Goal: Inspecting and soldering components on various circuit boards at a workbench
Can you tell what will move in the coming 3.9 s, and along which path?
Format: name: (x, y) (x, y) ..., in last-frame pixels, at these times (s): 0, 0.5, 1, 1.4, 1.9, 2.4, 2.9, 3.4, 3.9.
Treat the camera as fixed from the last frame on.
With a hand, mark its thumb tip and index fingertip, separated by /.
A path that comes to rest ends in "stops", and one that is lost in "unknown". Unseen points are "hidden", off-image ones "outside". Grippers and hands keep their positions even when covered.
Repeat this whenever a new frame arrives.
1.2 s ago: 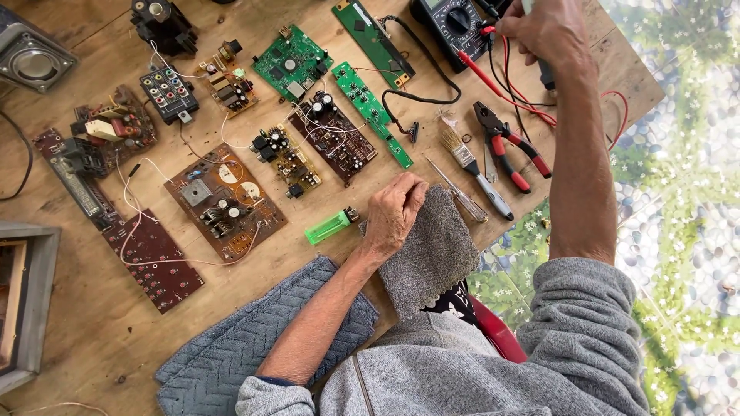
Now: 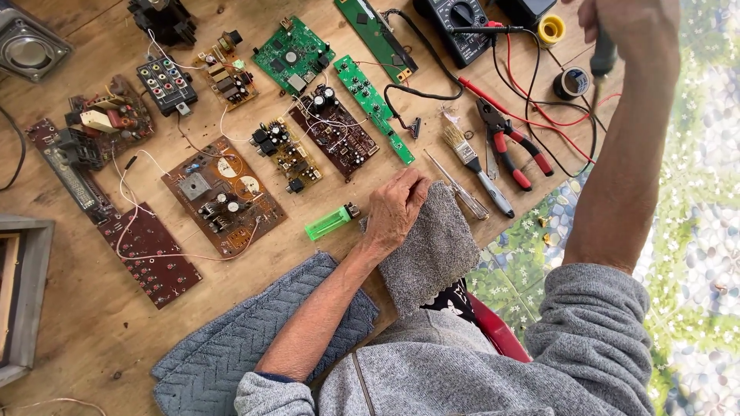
soldering iron with grey-green handle: (604, 52) (506, 38) (419, 26) (357, 17) (350, 20) (341, 18) (350, 19) stops
left hand: (428, 180)/(421, 191) (428, 178)/(420, 189) (416, 177)/(414, 193) (413, 179)/(412, 193) (410, 177)/(408, 192) stops

